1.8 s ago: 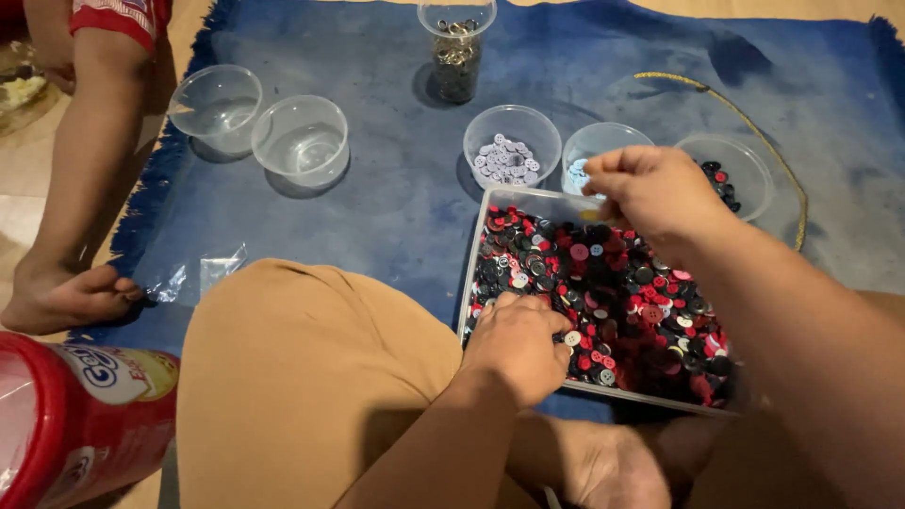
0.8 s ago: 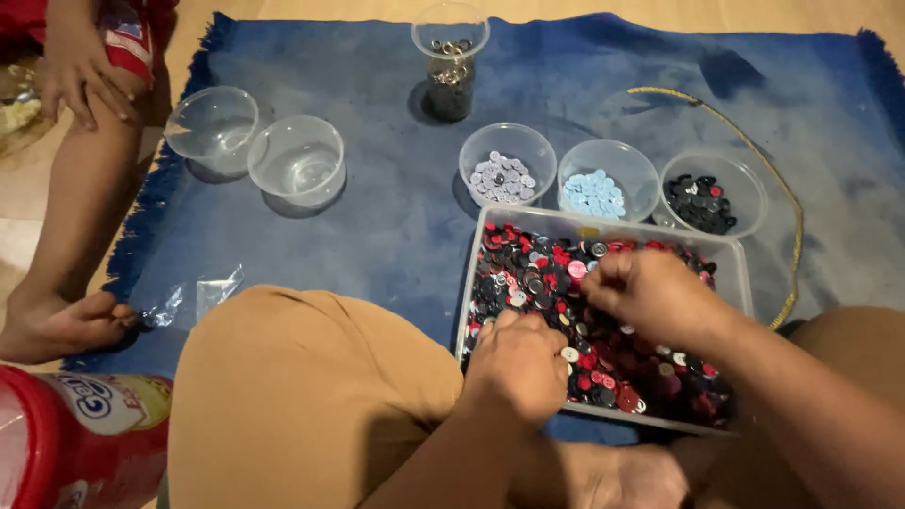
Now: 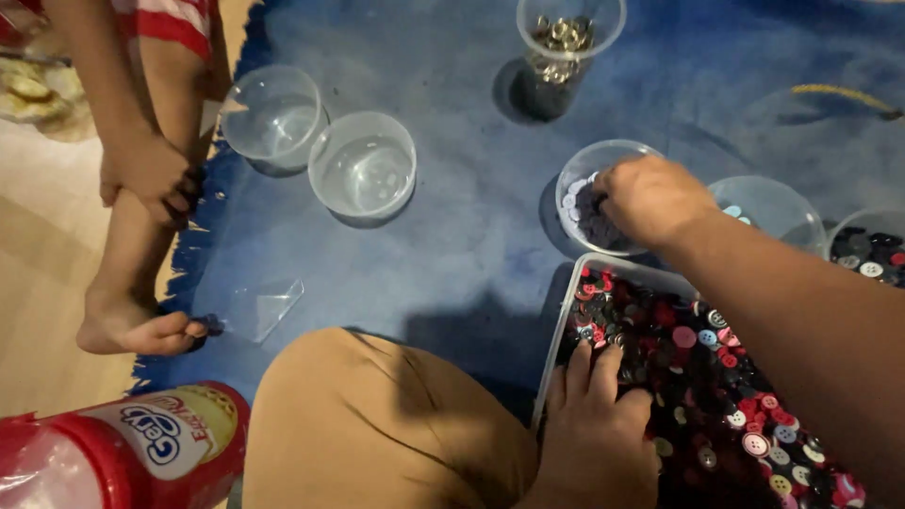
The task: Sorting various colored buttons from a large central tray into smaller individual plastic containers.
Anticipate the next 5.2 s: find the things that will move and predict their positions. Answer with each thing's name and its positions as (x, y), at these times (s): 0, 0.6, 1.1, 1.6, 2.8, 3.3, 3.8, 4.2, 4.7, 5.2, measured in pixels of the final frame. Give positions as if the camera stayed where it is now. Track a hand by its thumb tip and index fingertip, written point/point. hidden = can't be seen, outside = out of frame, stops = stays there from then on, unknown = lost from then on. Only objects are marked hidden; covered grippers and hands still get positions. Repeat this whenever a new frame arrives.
left hand: (646, 435)/(637, 414) (650, 452)/(638, 419) (596, 419)/(589, 385) (594, 404)/(588, 376) (585, 370)/(575, 346) (579, 365)/(580, 370) (561, 360)/(567, 348) (561, 357)/(566, 344) (569, 345)/(563, 352) (562, 353)/(555, 340)
right hand: (617, 205)/(603, 197) (635, 209)/(634, 213) (712, 326)/(695, 319) (699, 357)/(694, 347) (609, 357)/(604, 347) (597, 356)/(587, 348) (606, 363)/(601, 352) (601, 343)/(590, 340) (596, 358)/(589, 359) (597, 360)/(594, 361)

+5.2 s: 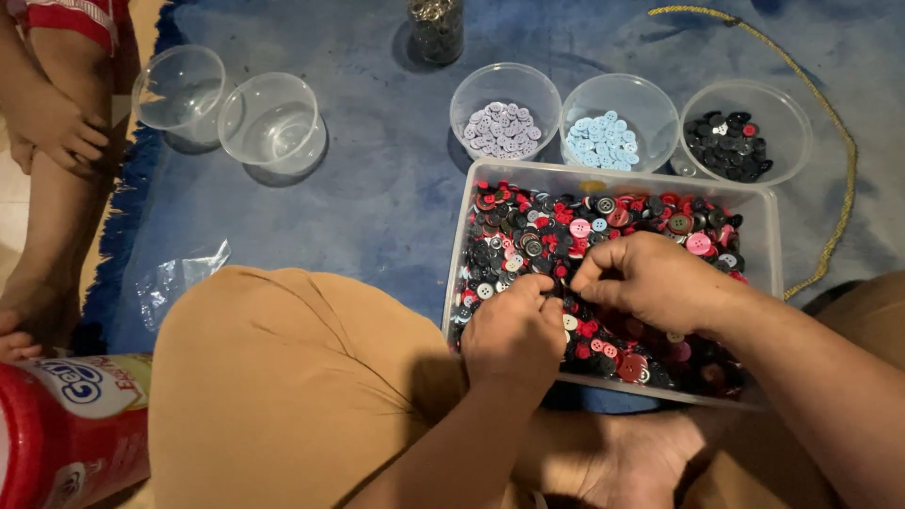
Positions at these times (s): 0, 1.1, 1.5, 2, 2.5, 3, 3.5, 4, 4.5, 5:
small black button: hidden hidden hidden (636, 265) (722, 180) (713, 197) hidden hidden hidden hidden
left hand: (554, 300)/(545, 287) (541, 309)/(551, 296) (547, 301)/(548, 283) (558, 305)/(553, 296) (561, 303)/(557, 290) (551, 302)/(565, 289) (547, 307)/(562, 291) (554, 307)/(562, 296) (582, 321)/(575, 310) (576, 306)/(566, 317)
right hand: (588, 305)/(585, 306) (608, 294)/(593, 293) (661, 266)/(644, 263) (644, 281)/(636, 266) (732, 187)/(719, 169) (726, 208)/(717, 189) (684, 274)/(668, 247) (679, 278)/(667, 264) (592, 324)/(598, 322) (585, 303)/(581, 302)

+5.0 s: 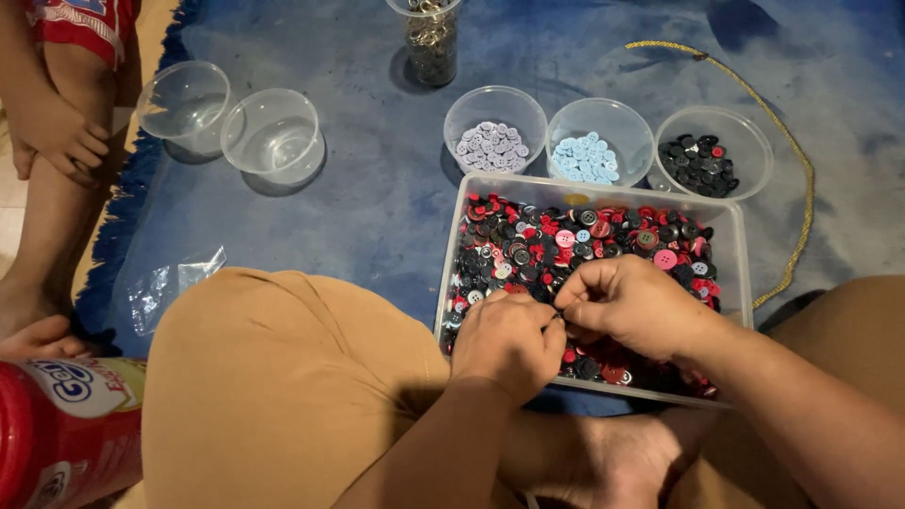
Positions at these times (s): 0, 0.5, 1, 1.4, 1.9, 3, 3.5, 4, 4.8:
small black button: (560, 314) (556, 306) (557, 313) (559, 318) (560, 315) (562, 313) (560, 320) (561, 322) (665, 227)
right hand: (570, 315)/(565, 313) (567, 313)/(562, 305) (565, 318)/(565, 315) (568, 325)/(564, 320) (572, 322)/(567, 325) (573, 329)/(567, 322) (572, 332)/(571, 327) (572, 335)/(571, 327) (624, 262)/(621, 253)

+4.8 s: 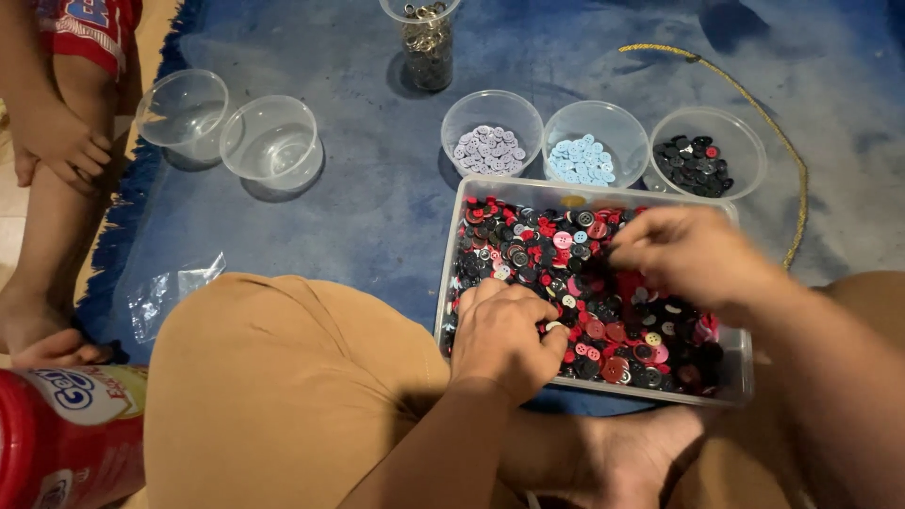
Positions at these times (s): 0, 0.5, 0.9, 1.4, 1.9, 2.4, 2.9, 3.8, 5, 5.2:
small black button: (662, 227) (724, 168) hidden hidden hidden hidden hidden hidden hidden hidden
left hand: (559, 332)/(554, 322) (560, 333)/(555, 321) (559, 331)/(553, 321) (562, 331)/(554, 320) (561, 328)/(554, 321) (561, 327)/(555, 322) (559, 322)/(557, 316) (573, 337)/(553, 329) (557, 325)/(558, 314) (556, 322)/(555, 287)
right hand: (621, 262)/(618, 253) (736, 173)/(734, 167) (674, 242)/(667, 238) (599, 281)/(592, 272) (617, 266)/(603, 262) (650, 238)/(638, 230) (615, 295)/(605, 282) (624, 306)/(623, 296) (578, 306)/(585, 306) (594, 304)/(588, 299)

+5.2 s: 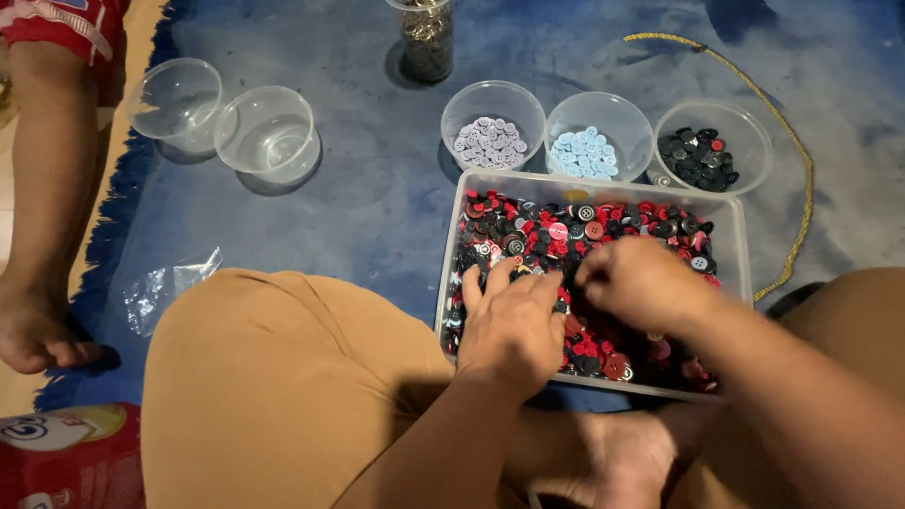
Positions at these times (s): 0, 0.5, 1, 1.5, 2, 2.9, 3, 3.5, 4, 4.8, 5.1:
left hand: (556, 315)/(555, 280) (576, 317)/(572, 306) (549, 342)/(566, 323) (550, 320)/(560, 319) (582, 326)/(575, 321) (586, 293)/(593, 253) (584, 293)/(587, 253) (576, 297)/(587, 256) (556, 304)/(560, 267) (537, 307)/(541, 305) (540, 307)/(541, 304)
right hand: (594, 297)/(588, 292) (664, 244)/(656, 238) (666, 239)/(652, 234) (632, 304)/(635, 296) (664, 257)/(660, 248) (606, 290)/(603, 291) (601, 293)/(601, 291) (611, 289)/(605, 298) (719, 154)/(722, 160) (587, 285)/(577, 278) (599, 282)/(596, 297)

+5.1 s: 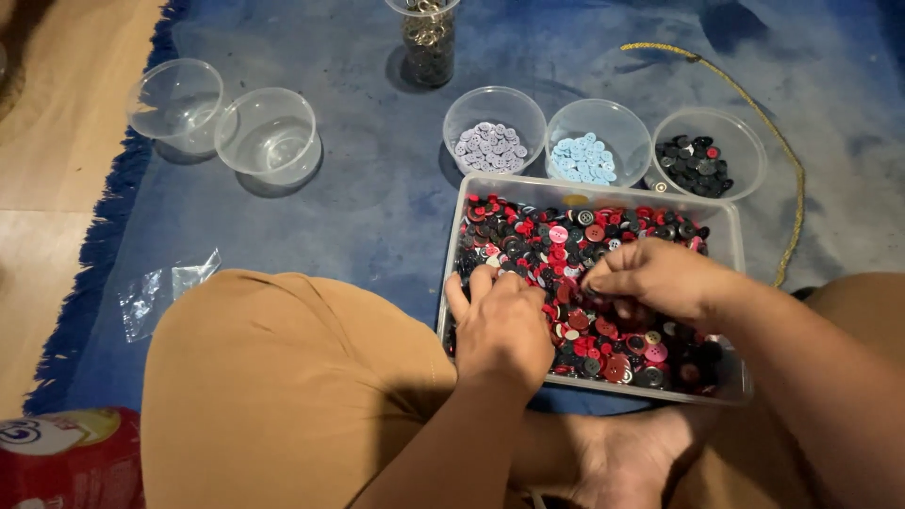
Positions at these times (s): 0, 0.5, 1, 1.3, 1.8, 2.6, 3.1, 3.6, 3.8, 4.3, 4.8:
small black button: (587, 288) (605, 291) hidden hidden hidden hidden hidden hidden hidden hidden hidden
left hand: (539, 312)/(541, 308) (540, 310)/(544, 313) (548, 319)/(544, 314) (548, 317)/(544, 313) (556, 322)/(554, 313) (556, 317)/(550, 299) (559, 316)/(561, 304) (552, 307)/(560, 305) (557, 309)/(560, 311) stops
right hand: (597, 287)/(594, 302) (609, 283)/(602, 290) (724, 179)/(722, 176) (677, 307)/(670, 291) (567, 318)/(571, 316) (620, 301)/(604, 277) (591, 291)/(554, 280) (587, 299)/(561, 288) (598, 302)/(567, 291) (577, 290)/(566, 292) (590, 302)/(573, 297)

